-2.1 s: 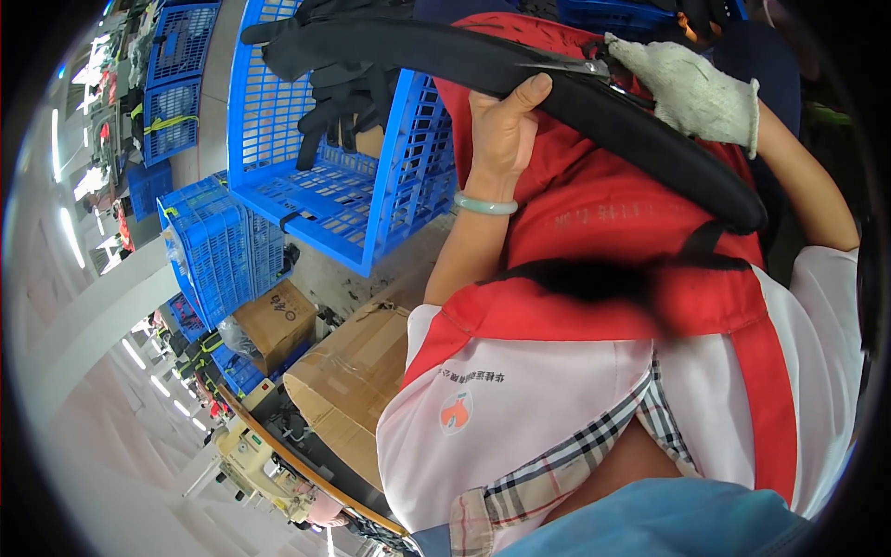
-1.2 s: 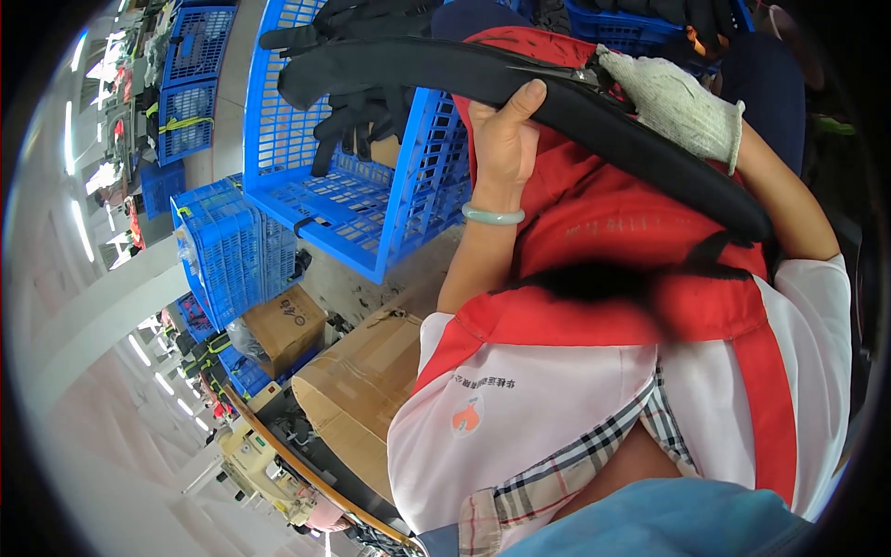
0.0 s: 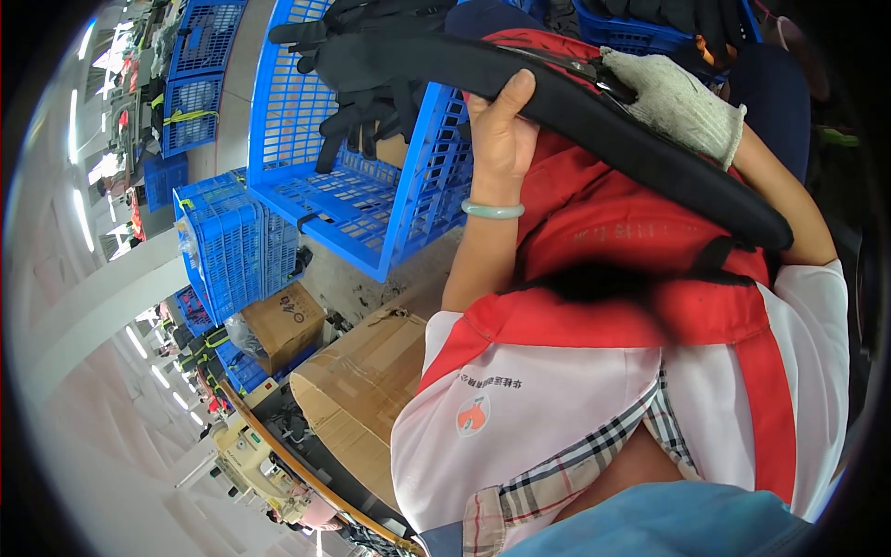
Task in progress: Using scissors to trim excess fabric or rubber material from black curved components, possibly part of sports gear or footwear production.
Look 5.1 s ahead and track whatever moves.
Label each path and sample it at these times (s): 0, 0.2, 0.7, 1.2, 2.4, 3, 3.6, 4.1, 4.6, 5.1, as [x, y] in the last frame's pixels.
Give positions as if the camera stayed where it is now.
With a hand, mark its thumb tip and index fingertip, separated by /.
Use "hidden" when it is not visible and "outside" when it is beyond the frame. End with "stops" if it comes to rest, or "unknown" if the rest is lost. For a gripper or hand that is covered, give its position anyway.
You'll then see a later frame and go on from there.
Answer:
black-handled metal scissors: [588, 70] [585, 72] [567, 60] [556, 49] outside outside outside [596, 31] [602, 25] [596, 18]
black curved padded strap: [560, 100] [557, 102] [557, 102] [559, 99] outside outside hidden hidden hidden hidden
left hand: [526, 77]/[511, 55] [483, 62]/[475, 43] [494, 62]/[481, 37] [505, 61]/[488, 36] [327, 24]/outside [673, 132]/[681, 123] [415, 78]/[417, 77] [448, 123]/[447, 131] [417, 131]/[401, 139] [414, 51]/[416, 65]
right hand: [611, 95]/[598, 66] [605, 102]/[594, 71] [607, 82]/[582, 51] [595, 72]/[567, 45] outside outside [590, 20]/[598, 25] [597, 62]/[595, 52] [601, 52]/[596, 48] [591, 43]/[593, 35]

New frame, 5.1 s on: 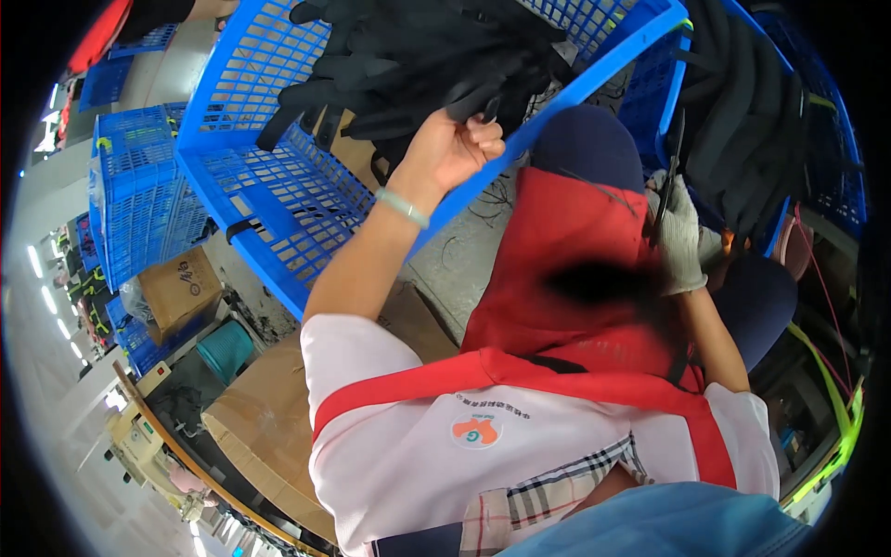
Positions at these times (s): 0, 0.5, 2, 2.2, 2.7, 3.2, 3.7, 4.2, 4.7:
black-handled metal scissors: [671, 173] [661, 290] [663, 276] [666, 281] [667, 282] [750, 242] [746, 252] [801, 297] [728, 271]
black curved padded strap: [452, 67] [585, 159] [629, 227] [628, 228] [639, 235] [676, 187] [576, 342] [643, 249] [549, 199]
left hand: [470, 94]/[465, 118] [628, 284]/[632, 250] [656, 267]/[659, 216] [656, 275]/[659, 221] [662, 272]/[669, 224] [670, 267]/[677, 203] [604, 326]/[564, 306] [622, 322]/[637, 303] [606, 245]/[604, 190]
right hand: [650, 192]/[654, 182] [641, 328]/[652, 279] [653, 323]/[651, 286] [640, 334]/[668, 289] [635, 336]/[660, 278] [706, 277]/[702, 258] [698, 270]/[700, 230] [763, 291]/[764, 269] [667, 292]/[674, 261]

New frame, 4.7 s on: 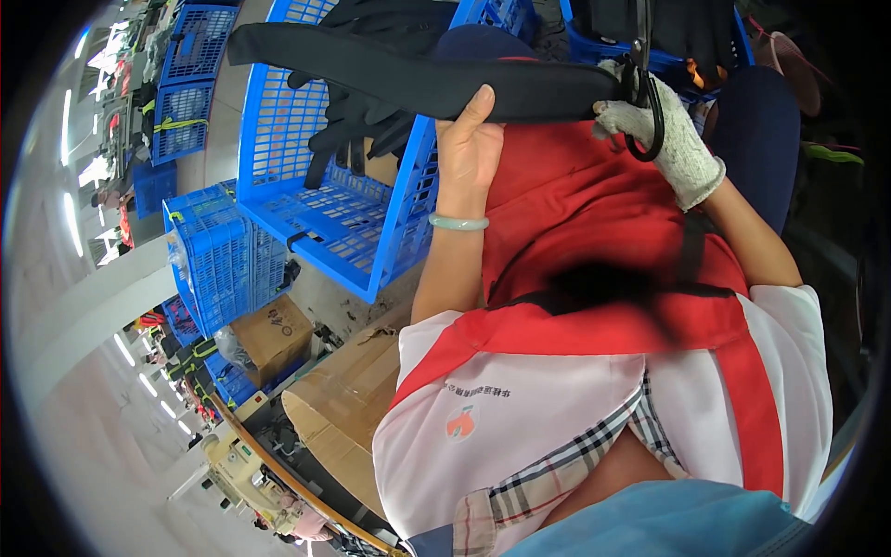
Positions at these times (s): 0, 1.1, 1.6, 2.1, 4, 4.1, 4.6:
black-handled metal scissors: [640, 58] [588, 106] [602, 133] [599, 130] [586, 117] stops
black curved padded strap: [425, 86] [427, 57] [421, 58] [420, 60] [436, 62] [439, 63] [440, 68]
left hand: [486, 91]/[464, 62] [532, 118]/[504, 78] [540, 126]/[514, 89] [530, 126]/[505, 83] [503, 109]/[492, 80] [511, 111]/[500, 83] [516, 111]/[504, 83]
right hand: [594, 108]/[592, 86] [584, 155]/[593, 130] [616, 215]/[609, 117] [611, 175]/[617, 149] [597, 167]/[600, 121] [600, 172]/[602, 114] [599, 158]/[597, 112]

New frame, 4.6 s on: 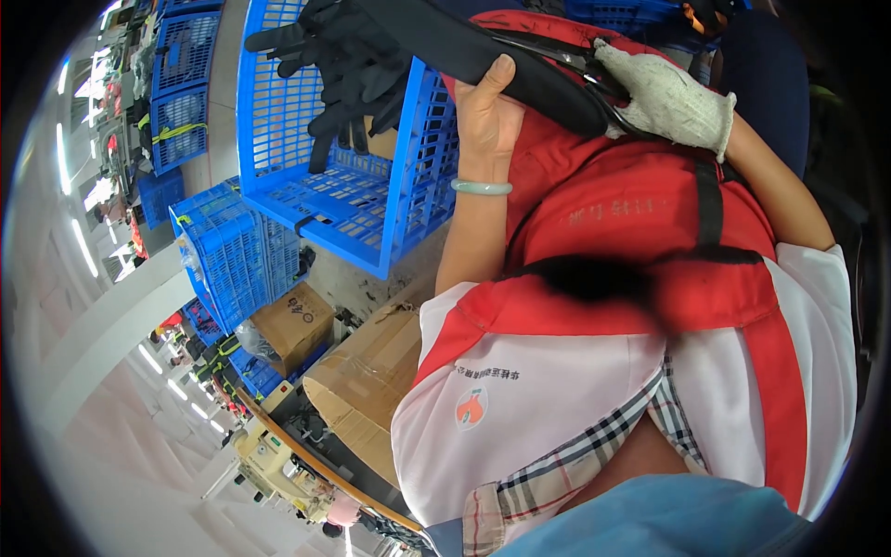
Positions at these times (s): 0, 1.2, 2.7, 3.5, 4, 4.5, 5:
black-handled metal scissors: [582, 61] [581, 64] [603, 71] [594, 56] [584, 55] stops
black curved padded strap: [420, 28] [432, 34] [435, 20] [477, 65] [498, 54] [501, 64] [507, 68]
left hand: [507, 62]/[491, 36] [516, 63]/[502, 35] [524, 63]/[519, 45] [498, 66]/[472, 41] [521, 60]/[492, 32] [520, 72]/[492, 45] [530, 74]/[502, 47]
right hand: [603, 105]/[595, 57] [602, 95]/[599, 65] [596, 93]/[592, 72] [629, 96]/[606, 43] [605, 80]/[582, 44] [620, 89]/[599, 53] [612, 81]/[597, 51]

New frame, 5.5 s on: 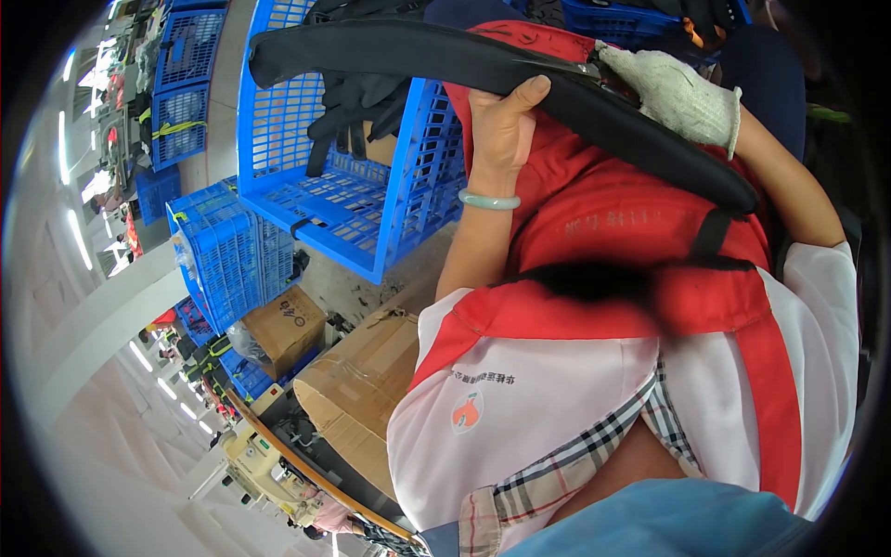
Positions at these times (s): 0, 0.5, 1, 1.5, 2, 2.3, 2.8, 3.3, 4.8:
black-handled metal scissors: [590, 70] [587, 71] [575, 73] [577, 67] [552, 55] [553, 51] [530, 40] [525, 34] [478, 25]
black curved padded strap: [518, 75] [528, 85] [534, 91] [534, 92] [518, 82] [524, 82] [516, 85] [516, 84] [539, 96]
left hand: [548, 84]/[525, 59] [524, 80]/[505, 59] [512, 76]/[490, 51] [487, 72]/[469, 44] [488, 65]/[466, 46] [494, 63]/[472, 41] [444, 50]/[426, 39] [452, 48]/[434, 34] [422, 43]/[425, 27]
right hand: [624, 96]/[602, 56] [614, 97]/[600, 61] [602, 98]/[590, 71] [597, 89]/[598, 71] [593, 84]/[575, 52] [576, 71]/[569, 47] [569, 75]/[545, 23] [544, 56]/[543, 39] [517, 38]/[503, 16]

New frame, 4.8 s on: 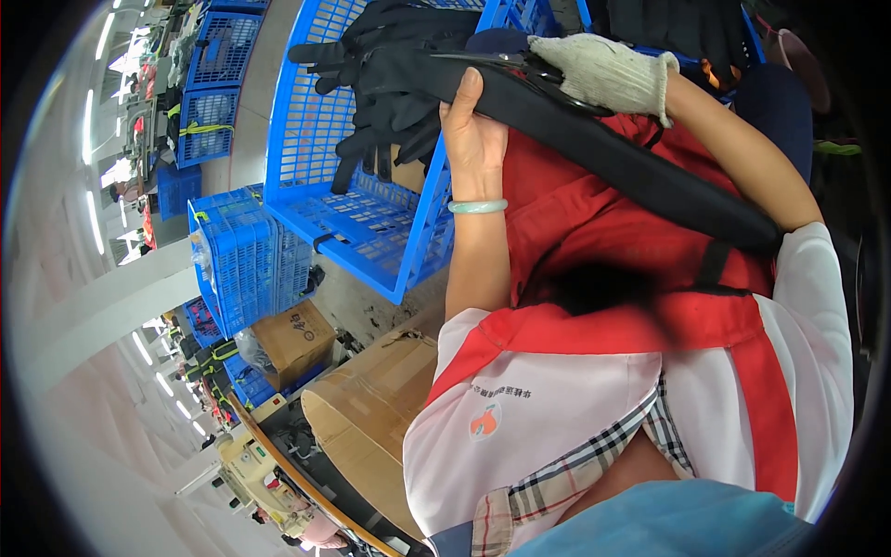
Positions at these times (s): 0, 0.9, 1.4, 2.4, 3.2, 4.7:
black-handled metal scissors: [518, 61] [525, 69] [532, 65] [512, 37] outside [610, 45]
black curved padded strap: [571, 134] [576, 131] [580, 129] [566, 117] outside hidden
left hand: [468, 74]/[470, 58] [481, 70]/[479, 56] [490, 60]/[489, 47] [426, 32]/[438, 26] [630, 120]/[630, 100] [423, 95]/[430, 96]
right hand: [553, 77]/[541, 54] [546, 89]/[538, 72] [555, 91]/[534, 84] [537, 56]/[528, 31] outside [605, 61]/[603, 53]

